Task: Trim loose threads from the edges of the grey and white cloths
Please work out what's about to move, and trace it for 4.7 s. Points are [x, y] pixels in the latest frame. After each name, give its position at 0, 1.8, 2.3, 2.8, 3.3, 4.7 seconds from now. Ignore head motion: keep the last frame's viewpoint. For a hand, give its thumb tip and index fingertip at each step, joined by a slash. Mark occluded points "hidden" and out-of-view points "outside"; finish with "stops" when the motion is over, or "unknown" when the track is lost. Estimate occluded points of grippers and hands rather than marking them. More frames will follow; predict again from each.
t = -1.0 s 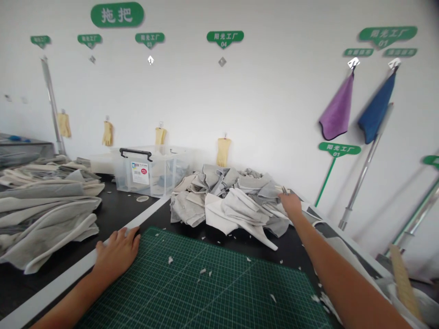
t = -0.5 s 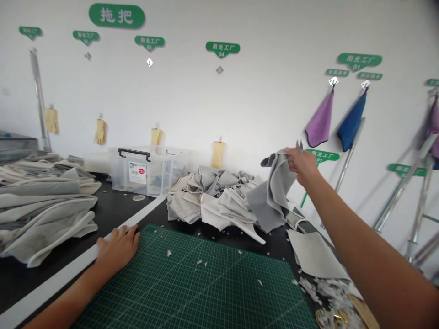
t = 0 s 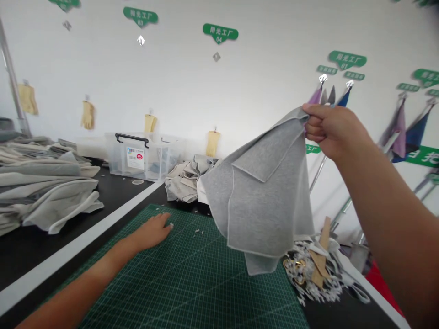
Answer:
grey cloth with stitched edges: [264, 187] hidden outside outside outside outside
small metal thread snips: [328, 98] hidden outside [273, 296] [287, 308] [299, 252]

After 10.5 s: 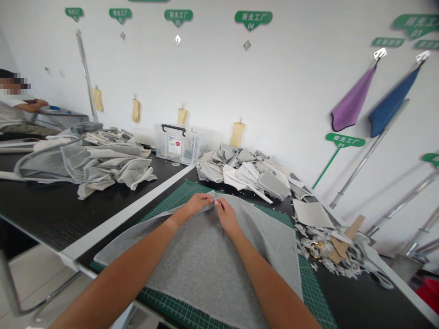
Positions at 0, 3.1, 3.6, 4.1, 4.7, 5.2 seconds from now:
grey cloth with stitched edges: [206, 259] [201, 252] [205, 251] [208, 255] [196, 242] [189, 240]
small metal thread snips: hidden hidden [251, 202] [305, 230] [310, 233] [304, 232]
left hand: [215, 199]/[214, 204] [170, 194]/[171, 192] [173, 190]/[175, 187] [267, 214]/[269, 214] [273, 221]/[272, 217] [259, 214]/[259, 209]

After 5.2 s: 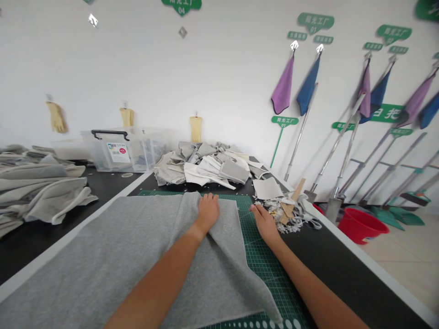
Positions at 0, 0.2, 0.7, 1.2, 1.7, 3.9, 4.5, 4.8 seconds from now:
grey cloth with stitched edges: [144, 258] [145, 260] [141, 261] [135, 264] [128, 266] [142, 261] [144, 261] [139, 263]
small metal thread snips: [254, 208] [253, 209] [251, 207] [247, 211] [216, 212] [238, 203] stops
left hand: [219, 204]/[218, 199] [217, 202]/[217, 200] [204, 191]/[206, 195] [195, 188]/[199, 190] [184, 190]/[186, 194] [226, 207]/[228, 206] [223, 202]/[224, 202] [228, 207]/[227, 204]
right hand: [254, 206]/[252, 214] [249, 207]/[251, 214] [247, 206]/[248, 213] [239, 211]/[242, 216] [218, 215]/[215, 211] [229, 203]/[231, 205] stops

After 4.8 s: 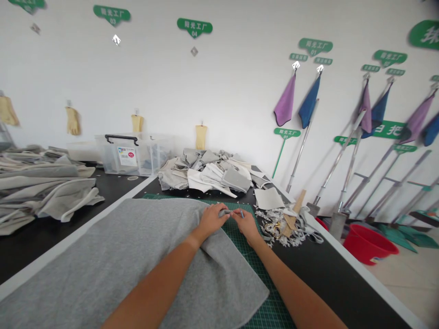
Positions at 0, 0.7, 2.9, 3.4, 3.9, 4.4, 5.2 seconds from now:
small metal thread snips: [241, 214] [239, 214] [233, 212] stops
left hand: [229, 215]/[228, 211] [226, 214]/[225, 211] [226, 209]/[227, 210] [226, 210]/[228, 211] [226, 210]/[227, 212] [227, 210]/[228, 212] [226, 202]/[228, 203]

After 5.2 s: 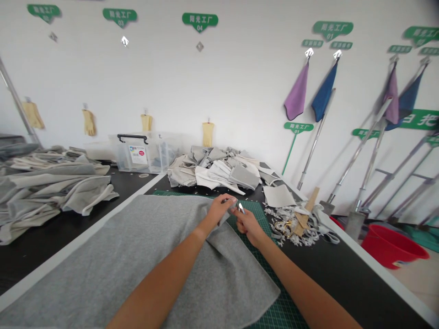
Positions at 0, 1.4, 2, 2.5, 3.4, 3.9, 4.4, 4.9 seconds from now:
grey cloth with stitched edges: [151, 260] [173, 198] [199, 216] [220, 230] [201, 265] [202, 266] [201, 262] [202, 260]
small metal thread snips: [241, 208] [277, 183] [288, 156] [298, 129] [250, 200] [249, 201] [243, 201] hidden
left hand: [234, 200]/[236, 201] [160, 94]/[160, 97] unknown
right hand: [232, 210]/[236, 212] [263, 187]/[278, 196] unknown

